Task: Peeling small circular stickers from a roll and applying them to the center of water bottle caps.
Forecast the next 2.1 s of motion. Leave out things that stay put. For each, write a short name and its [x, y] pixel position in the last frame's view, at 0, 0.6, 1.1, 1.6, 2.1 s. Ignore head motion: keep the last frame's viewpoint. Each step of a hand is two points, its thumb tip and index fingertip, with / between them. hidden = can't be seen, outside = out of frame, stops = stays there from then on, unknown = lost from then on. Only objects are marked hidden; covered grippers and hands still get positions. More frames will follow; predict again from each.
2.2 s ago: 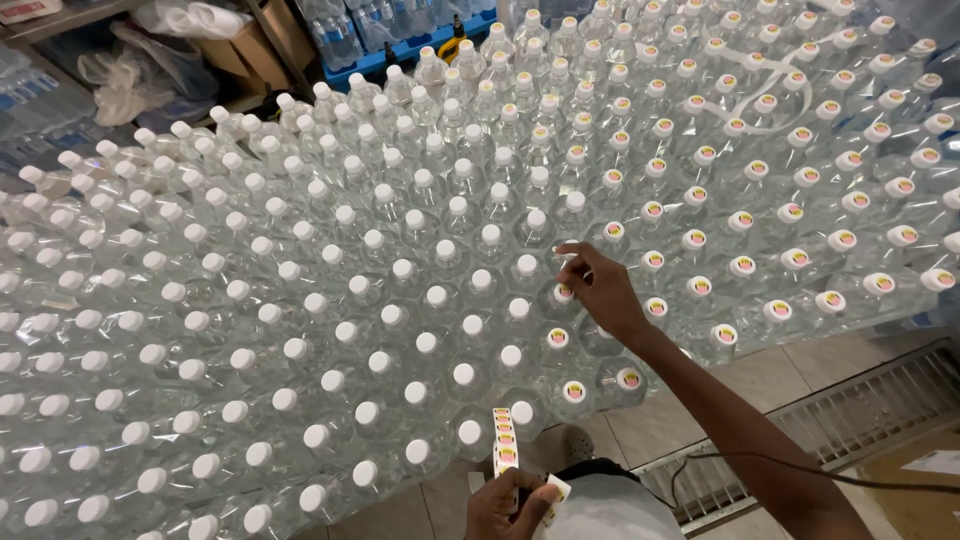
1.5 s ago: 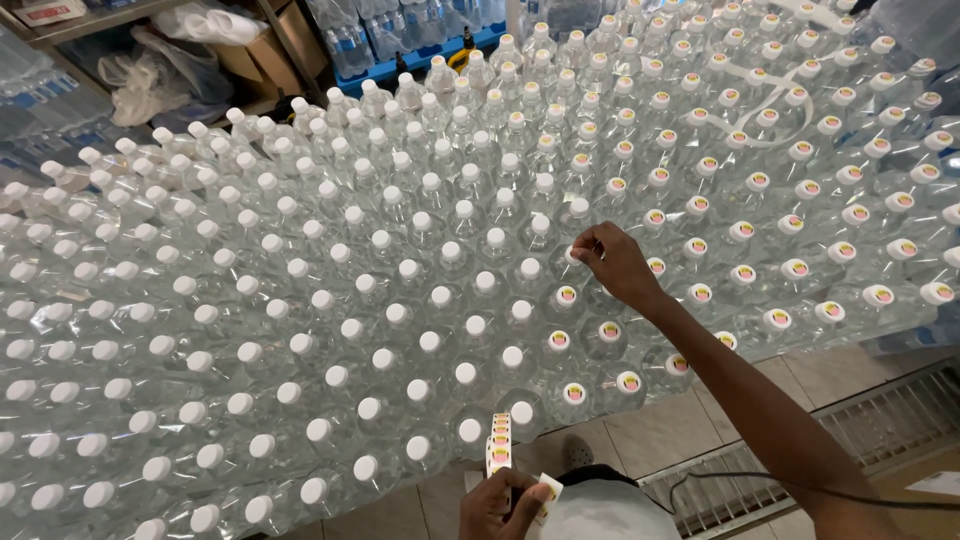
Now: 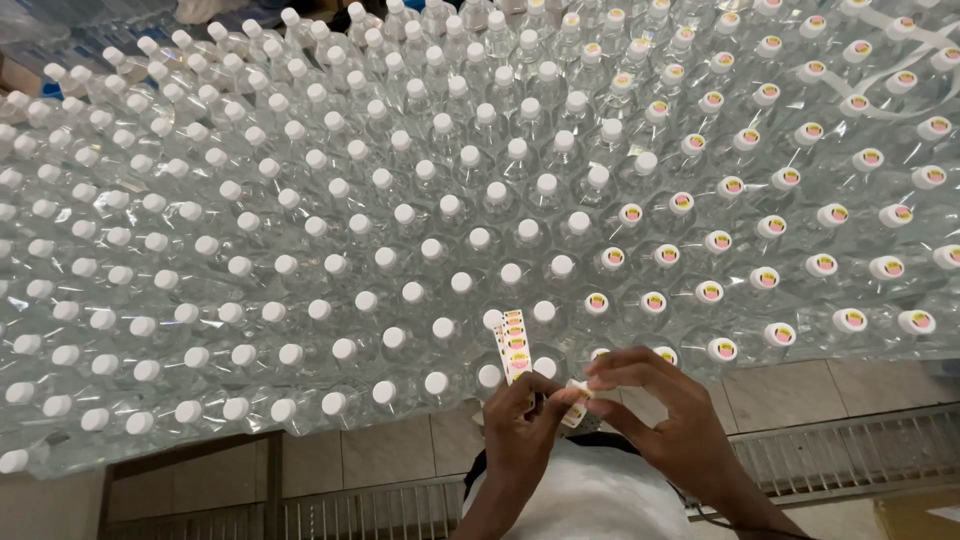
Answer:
strip of round stickers: [518, 360] [527, 367] [534, 365] [531, 366] [544, 373]
left hand: [577, 390]/[563, 405] [578, 393]/[572, 398] [587, 408]/[586, 376] [598, 413]/[573, 421] [589, 410]/[590, 406]
right hand: [591, 404]/[592, 389] [596, 396]/[604, 361] [598, 405]/[609, 360] [614, 418]/[628, 363] [608, 411]/[613, 362]

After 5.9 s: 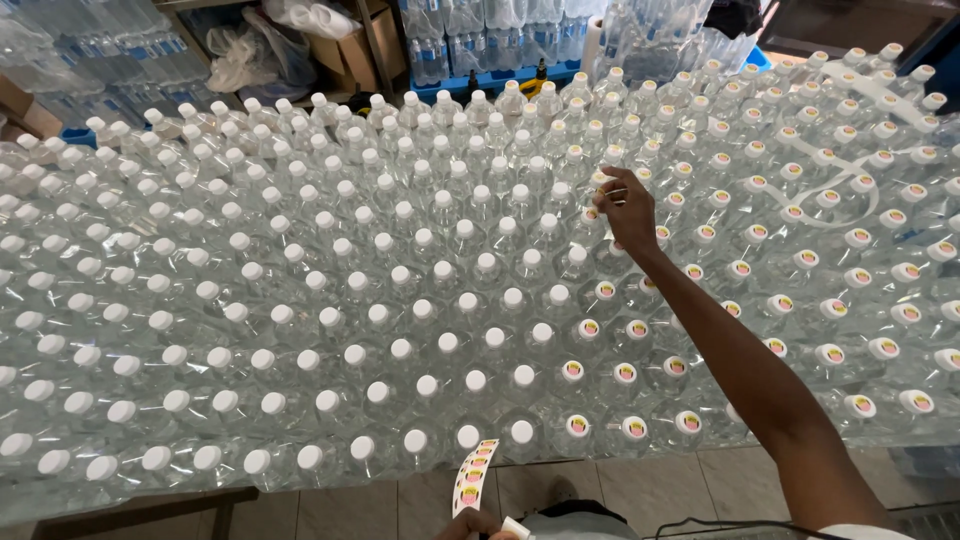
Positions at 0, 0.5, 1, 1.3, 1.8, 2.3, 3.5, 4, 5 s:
strip of round stickers: hidden hidden [474, 493] [479, 489] [477, 497] [481, 494] [467, 464] [429, 463] [473, 509]
right hand: [594, 196]/[602, 170] [580, 251]/[580, 228] [578, 248]/[576, 223] [585, 256]/[586, 251] [561, 291]/[569, 294] [557, 295]/[559, 278] [530, 502]/[528, 493] [496, 532]/[503, 506] outside/[549, 536]

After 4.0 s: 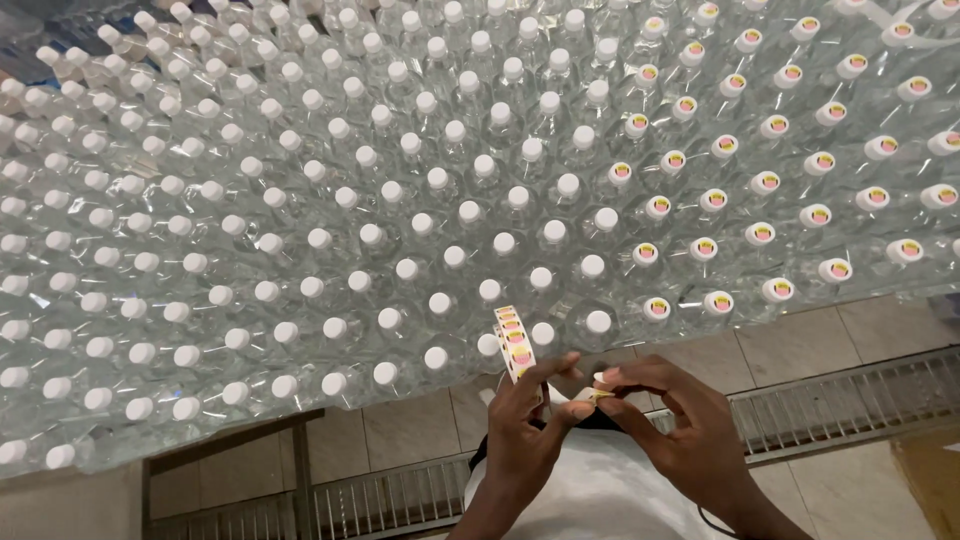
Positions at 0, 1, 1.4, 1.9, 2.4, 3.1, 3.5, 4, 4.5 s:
strip of round stickers: [518, 353] [570, 389] [611, 401] [667, 425] [567, 442] [491, 465] [487, 455] [481, 453] [475, 455]
round pink and yellow sticker: hidden hidden hidden [747, 461] [677, 338] [598, 319] stops
left hand: [588, 399]/[576, 372] [625, 441]/[622, 422] [699, 455]/[661, 465] [732, 468]/[727, 463] [633, 479]/[613, 492] [548, 494]/[538, 510] [541, 488]/[531, 504] [536, 488]/[522, 505] [529, 490]/[519, 501]
right hand: [605, 406]/[609, 381] [645, 445]/[667, 401] [728, 472]/[751, 424] [764, 477]/[775, 431] [677, 344]/[691, 304] [599, 315]/[590, 293] [595, 297]/[596, 269] [590, 258]/[599, 232] [585, 255]/[589, 219]

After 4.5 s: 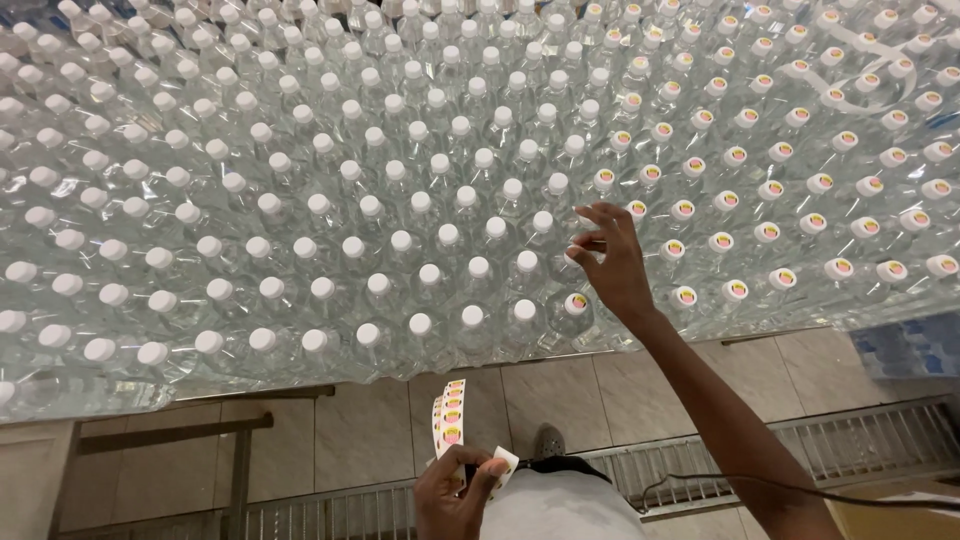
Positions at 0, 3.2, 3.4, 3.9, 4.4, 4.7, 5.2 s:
strip of round stickers: [450, 424] [427, 420] [430, 386] [460, 370] [464, 376] [465, 378] [486, 384]
left hand: [502, 459]/[490, 475] [479, 432]/[479, 459] [481, 405]/[472, 429] [513, 410]/[510, 379] [525, 410]/[511, 424] [536, 420]/[505, 441] [537, 409]/[534, 416]
right hand: [570, 247]/[577, 212] [572, 100]/[574, 101] [535, 315]/[523, 308] [524, 410]/[515, 392] [531, 412]/[529, 405] [534, 437]/[539, 405] [549, 415]/[556, 385]

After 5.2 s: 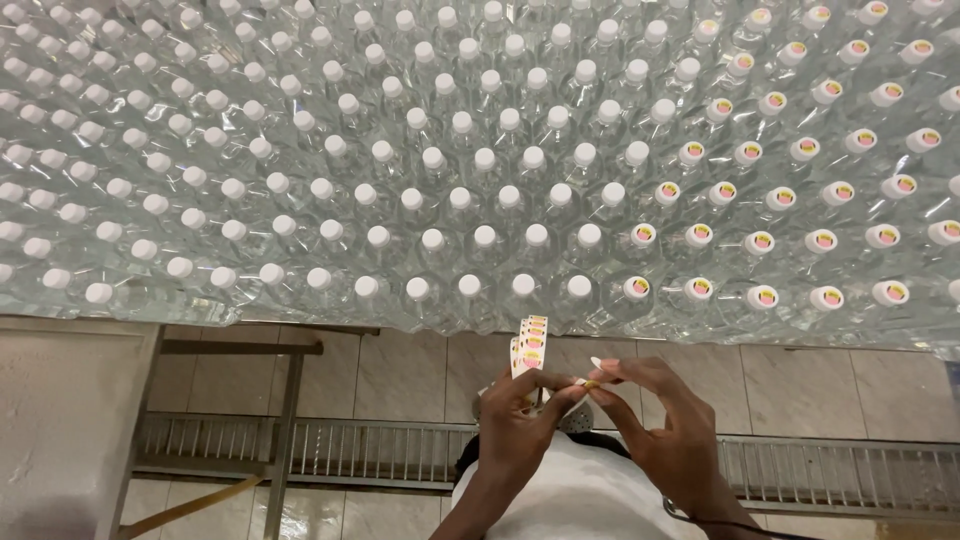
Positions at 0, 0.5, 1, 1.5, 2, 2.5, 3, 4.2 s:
strip of round stickers: [530, 353] [537, 345] [535, 349] [533, 343] [534, 359] [488, 372] [477, 372] [468, 362]
round pink and yellow sticker: hidden hidden hidden hidden [595, 399] [581, 283] stops
left hand: [580, 386]/[574, 393] [600, 403]/[570, 417] [588, 388]/[579, 391] [595, 402]/[574, 391] [588, 406]/[568, 415] [543, 415]/[517, 429] [528, 415]/[509, 429] [515, 400]/[498, 415]
right hand: [593, 396]/[605, 367] [603, 405]/[617, 352] [608, 391]/[620, 351] [604, 407]/[619, 355] [603, 399]/[611, 356] [580, 280]/[585, 245] [578, 284]/[569, 264] [591, 221]/[600, 185]

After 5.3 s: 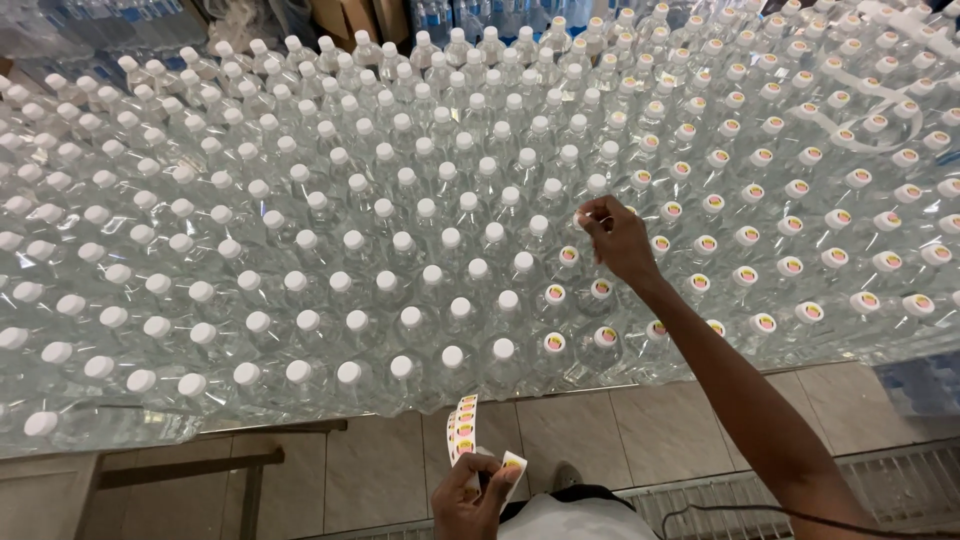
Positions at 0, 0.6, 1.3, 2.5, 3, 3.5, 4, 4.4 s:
strip of round stickers: [463, 434] [461, 436] [480, 404] [519, 409] [532, 412] [524, 415] [537, 420] [549, 405]
left hand: [514, 464]/[499, 483] [509, 465]/[495, 485] [528, 436]/[510, 455] [582, 452]/[560, 467] [577, 457]/[574, 452] [581, 464]/[558, 476] [583, 452]/[577, 454] [614, 454]/[583, 467]
right hand: [580, 218]/[583, 219] [579, 215]/[586, 220] [577, 283]/[569, 273] [595, 455]/[590, 447] [597, 458]/[602, 411] [596, 470]/[598, 418] [602, 452]/[608, 409] [630, 462]/[627, 412]

